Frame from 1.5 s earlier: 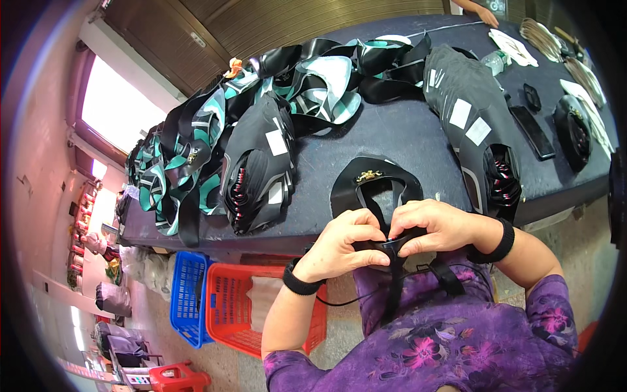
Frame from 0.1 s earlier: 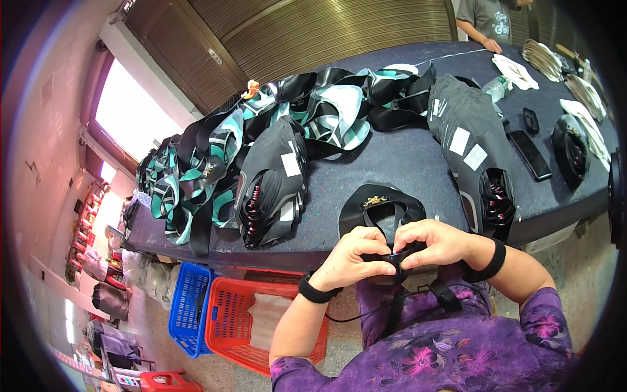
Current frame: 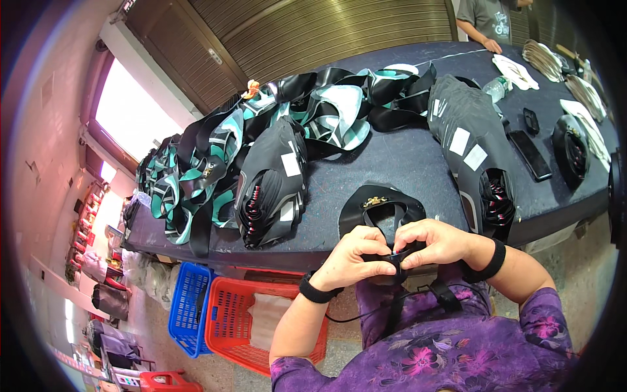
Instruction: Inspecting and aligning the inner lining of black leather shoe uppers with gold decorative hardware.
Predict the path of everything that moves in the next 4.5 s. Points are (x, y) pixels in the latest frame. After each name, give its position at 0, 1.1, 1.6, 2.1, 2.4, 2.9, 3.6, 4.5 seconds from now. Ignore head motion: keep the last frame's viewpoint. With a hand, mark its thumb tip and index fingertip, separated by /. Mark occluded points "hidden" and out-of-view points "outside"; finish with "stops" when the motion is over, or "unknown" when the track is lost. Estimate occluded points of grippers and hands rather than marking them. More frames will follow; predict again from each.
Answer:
black leather shoe upper with gold buckle: (382, 223) (383, 227) (379, 235) (380, 232) (389, 238) (387, 246) (394, 248) (402, 264)
left hand: (393, 276)/(388, 259) (393, 269)/(387, 265) (411, 283)/(392, 274) (386, 290)/(386, 266) (386, 307)/(391, 282) (373, 294)/(378, 293) (387, 309)/(376, 311) (349, 255)/(349, 248)
right hand: (403, 270)/(395, 256) (399, 267)/(401, 253) (413, 264)/(416, 249) (414, 260)/(401, 261) (402, 256)/(394, 250) (401, 251)/(389, 250) (416, 254)/(402, 248) (417, 257)/(408, 253)

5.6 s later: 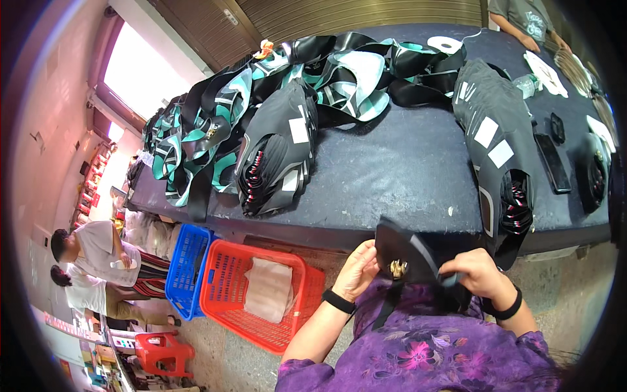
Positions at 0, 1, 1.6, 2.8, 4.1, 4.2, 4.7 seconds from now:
black leather shoe upper with gold buckle: (409, 259) (413, 291) (428, 296) (416, 184) (435, 220) (435, 221) (439, 225)
left hand: (370, 249)/(380, 241) (412, 315)/(417, 310) (412, 321)/(421, 316) (374, 203)/(384, 203) (397, 231)/(422, 218) (399, 231)/(423, 219) (421, 249)/(429, 233)
right hand: (451, 278)/(443, 272) (439, 289)/(441, 291) (441, 265)/(440, 273) (461, 240)/(458, 222) (463, 291)/(466, 261) (464, 290)/(468, 259) (455, 287)/(459, 270)

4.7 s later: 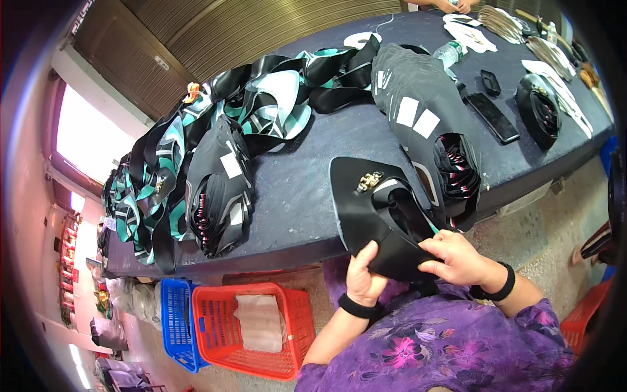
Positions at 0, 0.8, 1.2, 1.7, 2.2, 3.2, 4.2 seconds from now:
black leather shoe upper with gold buckle: (384, 216) (381, 224) (378, 220) (377, 222) (366, 214) (367, 219) (394, 220)
left hand: (373, 243)/(377, 226) (321, 226)/(364, 209) (352, 226)/(350, 210) (347, 220)/(356, 212) (342, 228)/(336, 209) (313, 234)/(309, 201) (346, 235)/(334, 194)
right hand: (420, 269)/(419, 251) (416, 276)/(405, 252) (415, 272)/(405, 249) (412, 277)/(406, 258) (413, 273)/(406, 256) (428, 261)/(406, 252) (446, 230)/(432, 206)

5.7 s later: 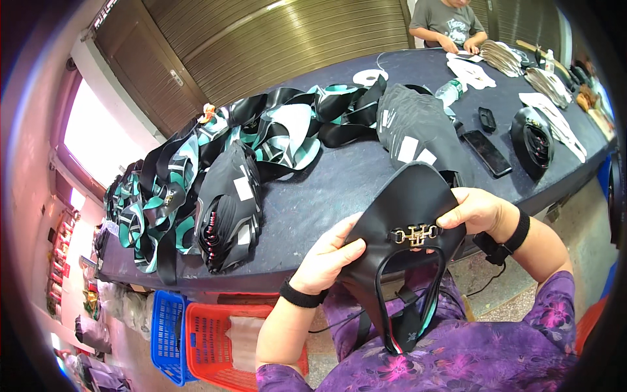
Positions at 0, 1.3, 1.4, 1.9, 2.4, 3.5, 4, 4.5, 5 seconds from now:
black leather shoe upper with gold buckle: (407, 245) (364, 231) (346, 219) (333, 223) (331, 228) (282, 192) (338, 268) (283, 242) (290, 226)
left hand: (365, 245)/(371, 214) (315, 283)/(328, 265) (311, 263)/(321, 240) (319, 264)/(329, 241) (315, 271)/(321, 246) (324, 241)/(320, 222) (342, 250)/(338, 227) (329, 278)/(325, 246) (301, 271)/(300, 250)
right hand: (441, 225)/(417, 221) (455, 215)/(444, 210) (432, 222)/(418, 210) (348, 243)/(354, 206) (348, 229)/(357, 194) (332, 229)/(335, 227) (350, 253)/(339, 247) (346, 230)/(348, 227) (320, 252)/(315, 247)

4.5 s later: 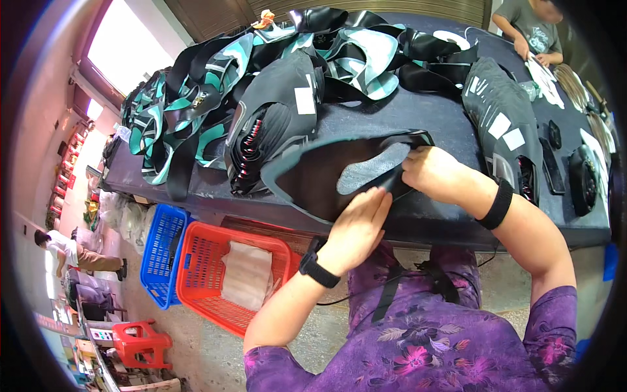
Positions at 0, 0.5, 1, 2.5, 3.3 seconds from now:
black leather shoe upper with gold buckle: (343, 176) (351, 160) (395, 183) (571, 188) (589, 184)
left hand: (379, 233)/(391, 196) (345, 215)/(354, 192) (373, 162)/(357, 148) (342, 139)/(336, 128) (355, 71)/(351, 69)
right hand: (415, 185)/(417, 182) (375, 199)/(371, 192) (404, 164)/(402, 160) (588, 208)/(582, 211) (567, 241)/(568, 236)

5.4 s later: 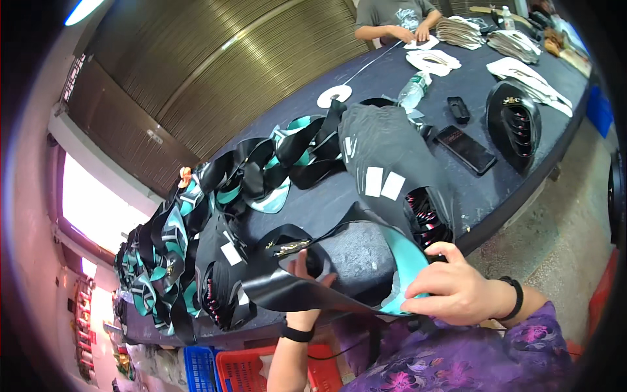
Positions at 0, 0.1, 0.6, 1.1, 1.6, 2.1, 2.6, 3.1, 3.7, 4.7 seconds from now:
black shoe upper with teal heel and gold buckle: (333, 269) (359, 248) (451, 148) (461, 154) (461, 159) (438, 187) (450, 180) (470, 125) (336, 270) (351, 277)
dark grey shoe lining with white labels: (394, 176) (394, 176) (394, 176) (394, 176) (399, 179) (397, 142) (398, 190) (314, 210) (349, 259) (365, 276)
left hand: (326, 275)/(302, 249) (309, 264)/(298, 249) (316, 258)/(300, 240) (436, 288)/(437, 275) (432, 288)/(427, 286) (431, 294)/(426, 290) (407, 266)/(395, 274) (338, 206)/(337, 205) (354, 298)/(343, 272) (307, 255)/(317, 243)
right hand: (422, 304)/(408, 303) (454, 283)/(442, 281) (495, 221)/(501, 194) (496, 218)/(497, 202) (495, 214)/(493, 201) (474, 251)/(469, 238) (486, 238)/(486, 222) (510, 167)/(503, 130) (393, 317)/(379, 312) (422, 328)/(404, 323)

